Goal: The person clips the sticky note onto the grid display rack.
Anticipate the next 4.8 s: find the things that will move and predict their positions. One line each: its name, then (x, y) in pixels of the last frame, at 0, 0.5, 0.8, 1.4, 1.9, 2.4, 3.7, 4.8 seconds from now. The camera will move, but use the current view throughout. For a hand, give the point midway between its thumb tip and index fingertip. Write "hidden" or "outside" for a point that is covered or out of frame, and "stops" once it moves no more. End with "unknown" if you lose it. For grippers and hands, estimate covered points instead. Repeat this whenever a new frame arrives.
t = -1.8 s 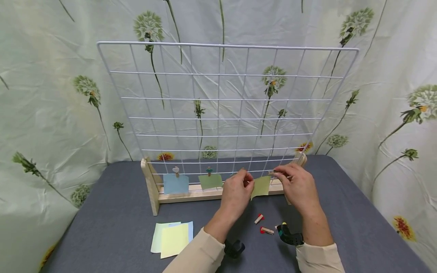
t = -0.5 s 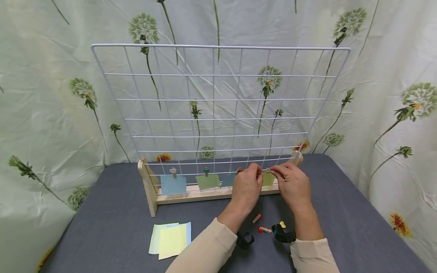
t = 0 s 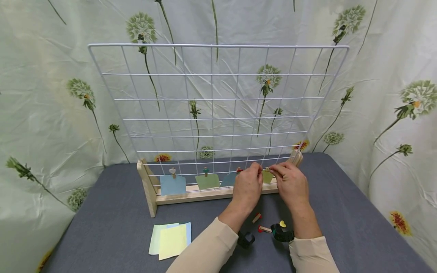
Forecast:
left hand: (261, 173) (258, 174) (256, 177) (250, 189) (247, 199) (245, 211) (231, 226) (183, 235)
right hand: (270, 170) (269, 169) (271, 168) (273, 183) (267, 195) (264, 200) (260, 207) (250, 216)

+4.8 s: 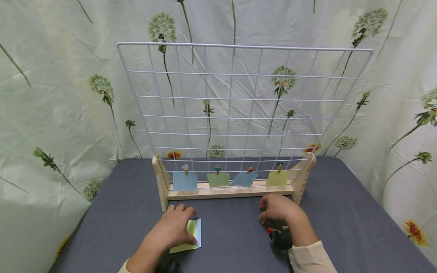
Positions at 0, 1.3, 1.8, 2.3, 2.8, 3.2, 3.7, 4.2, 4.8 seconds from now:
yellow sticky note: (188, 237) (185, 238) (185, 237) (185, 234) (184, 227) (183, 223) (186, 217) (187, 201) (183, 180)
wooden clothespin with red heart: hidden (264, 224) (264, 224) (264, 221) (262, 218) (262, 215) (259, 206) (252, 192) (236, 184)
left hand: (194, 231) (177, 235) (178, 235) (180, 232) (179, 224) (179, 219) (181, 213) (177, 196) (170, 182)
right hand: (260, 216) (264, 221) (263, 221) (264, 220) (262, 219) (262, 219) (256, 210) (248, 197) (232, 188)

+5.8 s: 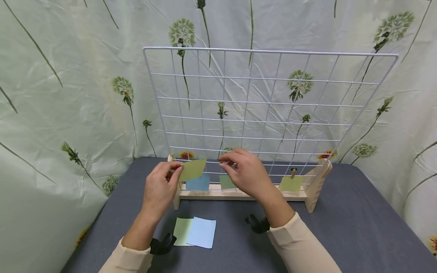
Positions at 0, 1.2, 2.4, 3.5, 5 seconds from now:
yellow sticky note: (193, 170) (194, 158) (192, 159) (196, 160) (196, 160)
wooden clothespin with red heart: (223, 162) (203, 149) (196, 148) (196, 145) (196, 145)
left hand: (179, 168) (180, 156) (181, 157) (185, 169) (196, 218)
right hand: (218, 166) (199, 149) (192, 148) (204, 158) (239, 197)

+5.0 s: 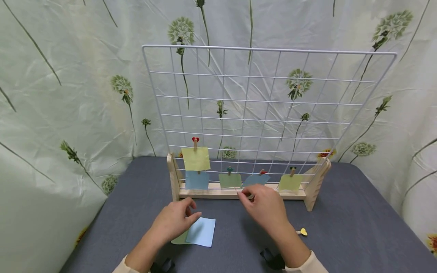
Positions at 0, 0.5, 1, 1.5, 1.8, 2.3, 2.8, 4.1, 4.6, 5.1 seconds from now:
left hand: (196, 216) (193, 224) (190, 230) (194, 232) (195, 233) (196, 232) (196, 232) (196, 238) (196, 238) (197, 231)
right hand: (239, 196) (253, 210) (276, 224) (288, 234) (289, 239) (289, 241) (289, 242) (295, 233) stops

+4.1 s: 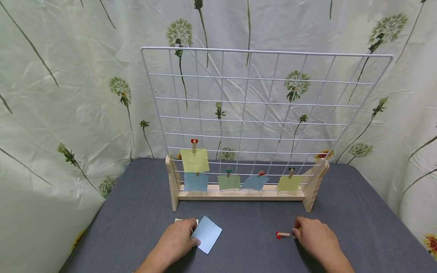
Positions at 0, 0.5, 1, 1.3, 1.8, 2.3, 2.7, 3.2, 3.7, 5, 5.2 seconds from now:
light blue sticky note: (206, 234) (206, 234) (208, 232) (207, 226) (209, 224) (211, 217) (215, 211) (216, 204) (220, 201) (225, 185) (226, 182)
wooden clothespin with yellow heart: hidden (299, 230) (299, 229) (296, 226) (291, 222) (289, 220) (282, 213) (276, 210) (270, 201) (261, 183) (259, 181)
left hand: (195, 240) (196, 240) (196, 234) (198, 227) (201, 222) (200, 215) (203, 209) (202, 203) (206, 201) (210, 191) (211, 189)
right hand: (294, 235) (297, 237) (295, 235) (292, 231) (287, 224) (285, 224) (279, 214) (275, 210) (269, 203) (262, 186) (261, 184)

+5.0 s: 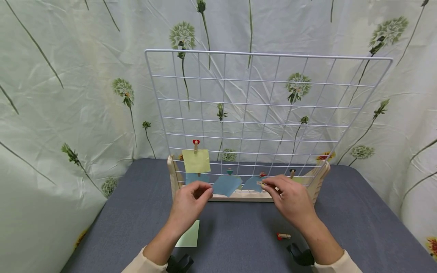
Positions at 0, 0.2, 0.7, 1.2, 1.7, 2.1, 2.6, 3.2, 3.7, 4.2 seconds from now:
light blue sticky note: (226, 185) (227, 183) (228, 178) (226, 170) (227, 165) stops
wooden clothespin with yellow heart: (262, 184) (260, 181) (257, 178) (250, 169) (245, 158) (240, 154) (236, 154) (232, 153) stops
left hand: (211, 191) (212, 190) (213, 185) (212, 178) (213, 174) (216, 172) stops
right hand: (263, 187) (262, 185) (258, 180) (251, 171) (246, 159) (240, 155) (236, 155) (232, 154) (230, 152) (232, 150)

